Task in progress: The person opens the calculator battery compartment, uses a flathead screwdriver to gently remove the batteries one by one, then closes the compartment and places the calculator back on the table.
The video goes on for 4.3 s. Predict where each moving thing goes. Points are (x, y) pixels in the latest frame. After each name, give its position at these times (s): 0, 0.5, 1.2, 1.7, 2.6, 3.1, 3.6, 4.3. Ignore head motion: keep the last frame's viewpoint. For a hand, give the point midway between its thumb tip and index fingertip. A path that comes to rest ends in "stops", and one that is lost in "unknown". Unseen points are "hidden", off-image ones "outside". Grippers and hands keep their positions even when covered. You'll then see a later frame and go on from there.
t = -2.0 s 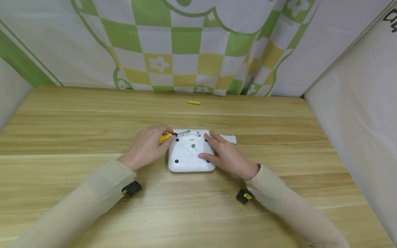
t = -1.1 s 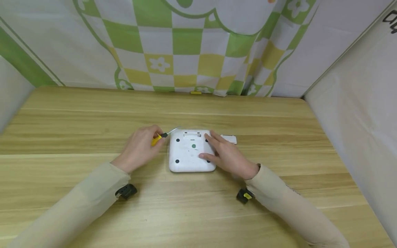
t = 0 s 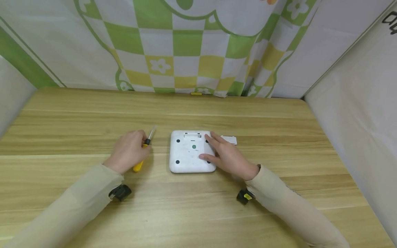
yellow-handled screwdriver: (145, 145) (140, 147) (138, 147) stops
left hand: (144, 145) (138, 145) (135, 145) (135, 145) (147, 132) (163, 137) (174, 143) (178, 145)

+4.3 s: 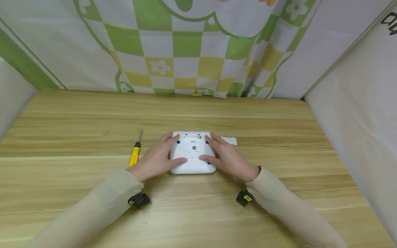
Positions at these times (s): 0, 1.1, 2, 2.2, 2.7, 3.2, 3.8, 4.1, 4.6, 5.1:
white battery cover: (230, 141) (230, 141) (225, 142) (224, 143) (224, 143) (221, 142) (207, 138) (199, 138) (192, 139) (189, 139)
right hand: (198, 147) (208, 144) (219, 144) (219, 144) (219, 145) (217, 143) (204, 139) (198, 139) (189, 140) (185, 140)

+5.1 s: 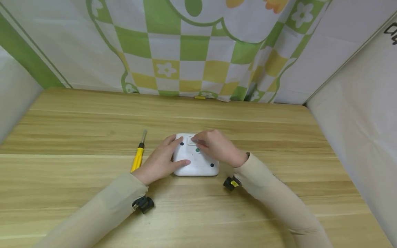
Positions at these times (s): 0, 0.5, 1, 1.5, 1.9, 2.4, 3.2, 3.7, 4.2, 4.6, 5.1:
right hand: (189, 142) (189, 141) (190, 140) (190, 140) (191, 142) (192, 145) (195, 145) (201, 147) stops

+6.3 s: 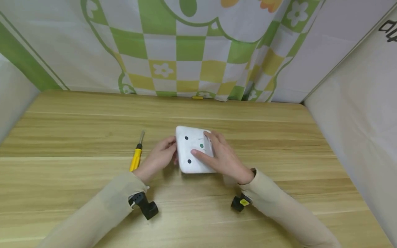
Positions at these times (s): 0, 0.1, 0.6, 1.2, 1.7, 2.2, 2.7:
left hand: (175, 142) (176, 140) (182, 138) (183, 133) (186, 137) (184, 140) (175, 138)
right hand: (195, 141) (194, 141) (193, 138) (190, 133) (190, 130) (193, 132) (200, 133)

